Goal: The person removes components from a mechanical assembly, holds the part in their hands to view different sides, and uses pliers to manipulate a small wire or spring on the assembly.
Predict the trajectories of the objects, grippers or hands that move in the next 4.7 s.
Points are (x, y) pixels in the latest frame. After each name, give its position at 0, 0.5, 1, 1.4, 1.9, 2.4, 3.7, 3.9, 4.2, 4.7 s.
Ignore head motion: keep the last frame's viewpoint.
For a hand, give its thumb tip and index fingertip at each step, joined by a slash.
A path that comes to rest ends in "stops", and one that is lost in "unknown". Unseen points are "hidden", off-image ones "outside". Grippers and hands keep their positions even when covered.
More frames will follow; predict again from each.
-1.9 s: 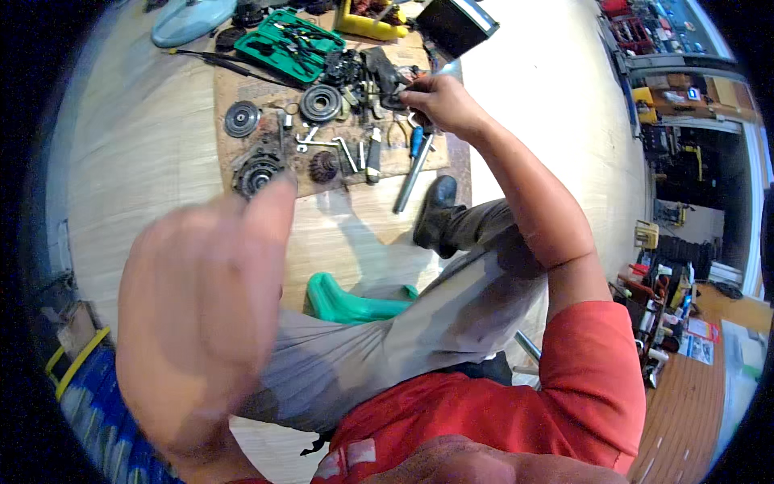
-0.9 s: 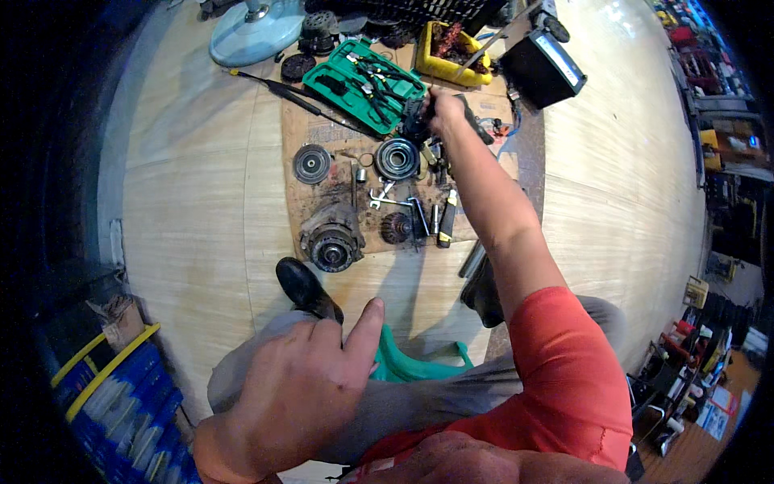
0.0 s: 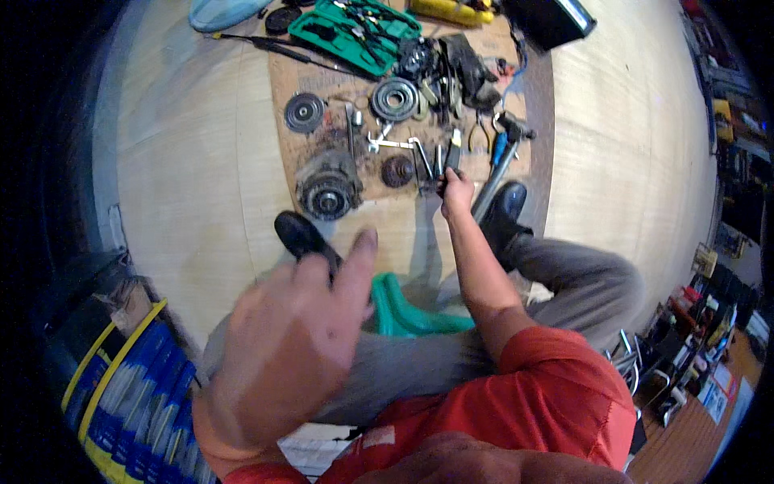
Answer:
dark motor armature with copper windings: (397, 171) (397, 171) (396, 174) (397, 173) (399, 175) (492, 318) (446, 273) stops
left hand: (354, 319)/(363, 242) (385, 241)/(388, 195) (382, 222)/(383, 176) (386, 220)/(388, 175) (381, 216)/(380, 161) (402, 191)/(435, 162) (356, 220)/(403, 196) (356, 220)/(404, 193) (356, 222)/(398, 193) (360, 219)/(413, 198)
right hand: (447, 165)/(444, 167) (422, 187)/(426, 187) (403, 161)/(416, 172) (396, 159)/(414, 167) (395, 156)/(414, 158) (507, 226)/(509, 204) (461, 256)/(457, 243) (461, 254)/(457, 242) (462, 259)/(458, 246) (462, 261)/(458, 243)

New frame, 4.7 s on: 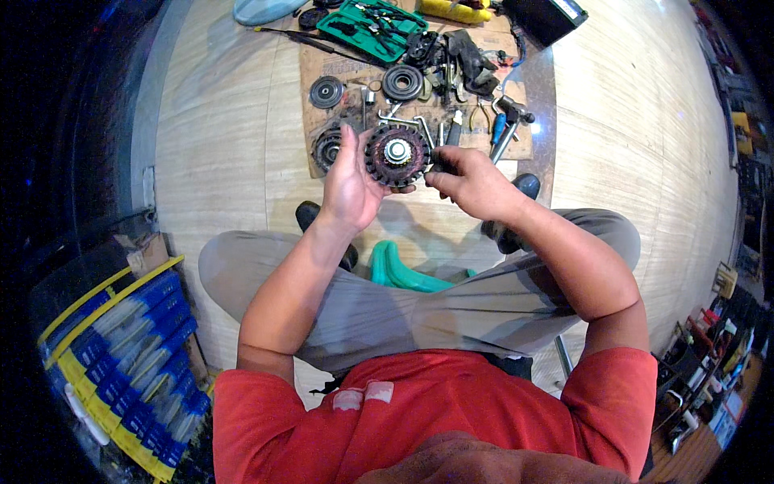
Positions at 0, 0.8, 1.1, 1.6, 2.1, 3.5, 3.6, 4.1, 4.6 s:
dark motor armature with copper windings: (398, 155) (400, 157) (401, 160) (398, 159) (393, 156) (414, 163) stops
left hand: (341, 126)/(390, 126) (348, 127)/(400, 130) (347, 127)/(396, 128) (340, 128)/(387, 126) (339, 127)/(390, 129) (367, 136)/(426, 172) (367, 134)/(428, 174) (368, 134)/(429, 172) (367, 134)/(427, 178)
right hand: (431, 179)/(432, 171) (433, 183)/(432, 172) (434, 183)/(432, 170) (430, 182)/(429, 169) (426, 183)/(429, 171) (436, 165)/(433, 157) stops

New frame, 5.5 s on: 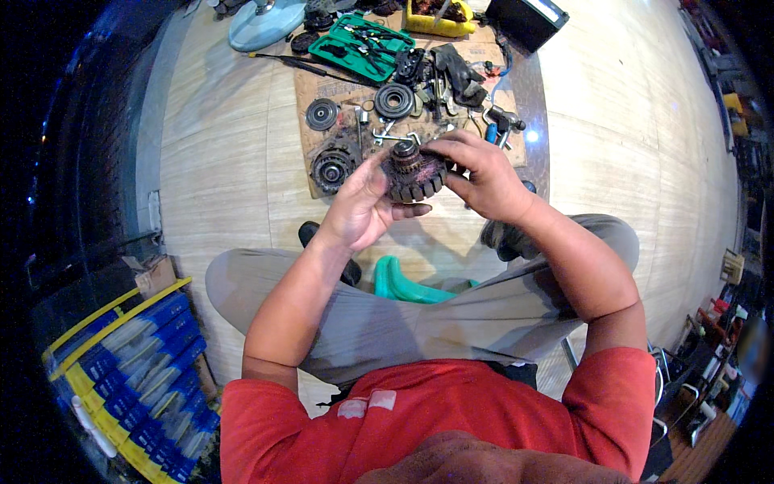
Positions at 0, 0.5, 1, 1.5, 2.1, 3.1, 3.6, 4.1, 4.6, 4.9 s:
dark motor armature with copper windings: (415, 171) (402, 166) (403, 167) (400, 167) (391, 164) (387, 158) (394, 168) (410, 185) (405, 183) (405, 167)
left hand: (376, 170)/(406, 147) (393, 178)/(389, 138) (401, 181)/(387, 139) (398, 173)/(386, 146) (398, 172)/(372, 145) (379, 166)/(367, 132) (345, 150)/(374, 137) (350, 152)/(403, 150) (348, 146)/(392, 148) (390, 169)/(391, 143)
right hand: (445, 180)/(427, 146) (455, 157)/(442, 136) (439, 171)/(437, 156) (439, 160)/(443, 147) (416, 190)/(421, 178) (435, 151)/(436, 146) (437, 148)/(439, 155) (427, 167)/(424, 167) (422, 172)/(417, 166) (427, 159)/(423, 151)

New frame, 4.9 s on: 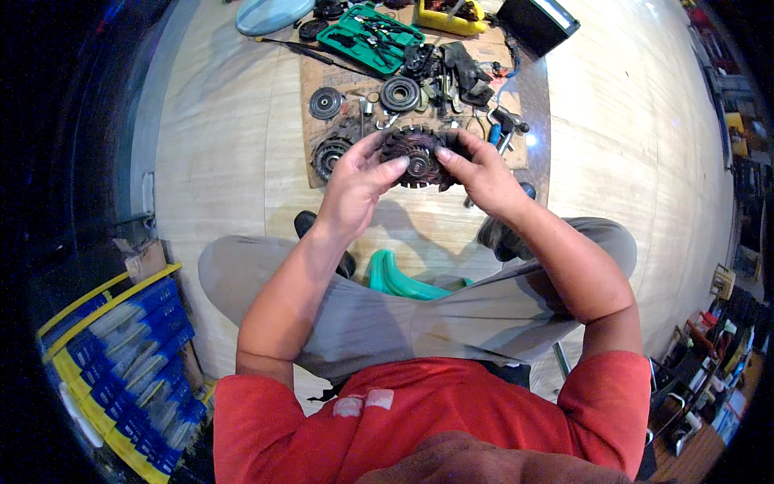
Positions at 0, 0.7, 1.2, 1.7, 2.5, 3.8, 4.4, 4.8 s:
dark motor armature with copper windings: (415, 159) (408, 149) (402, 155) (403, 153) (410, 162) (392, 149) (372, 137) (361, 139)
left hand: (400, 159)/(402, 134) (406, 164)/(398, 126) (414, 180)/(394, 127) (413, 185)/(392, 124) (423, 186)/(397, 135) (399, 169)/(387, 121) (376, 161)/(350, 117) (375, 163)/(341, 116)
right hand: (437, 152)/(432, 144) (435, 157)/(432, 149) (432, 167)/(433, 157) (431, 172)/(436, 158) (442, 170)/(451, 161) (499, 125)/(509, 126) (470, 126)/(479, 124) (465, 142)/(474, 139)

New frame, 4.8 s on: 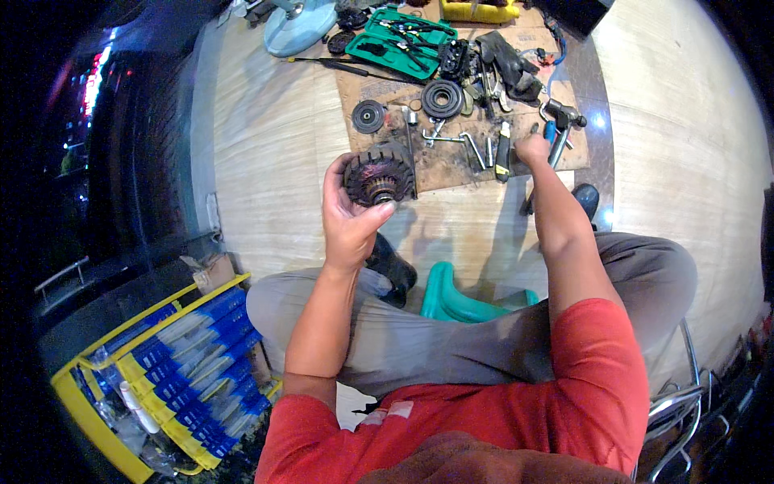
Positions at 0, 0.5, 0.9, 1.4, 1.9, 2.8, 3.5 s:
dark motor armature with copper windings: (379, 177) (366, 196) (375, 200) (378, 197) (379, 201) (387, 203) (386, 201)
yellow-handled pliers: (533, 132) (569, 89) (373, 417) (417, 301) (411, 306) (422, 299) (424, 302)
left hand: (392, 203)/(357, 153) (381, 227)/(343, 164) (395, 230)/(353, 165) (408, 227)/(354, 166) (412, 231)/(358, 170) (421, 224)/(367, 179) (419, 227)/(364, 175)
right hand: (521, 142)/(531, 138) (586, 64)/(537, 26) (476, 277)/(461, 224) (466, 256)/(459, 208) (461, 258)/(453, 211) (457, 252)/(455, 210) (466, 257)/(457, 211)

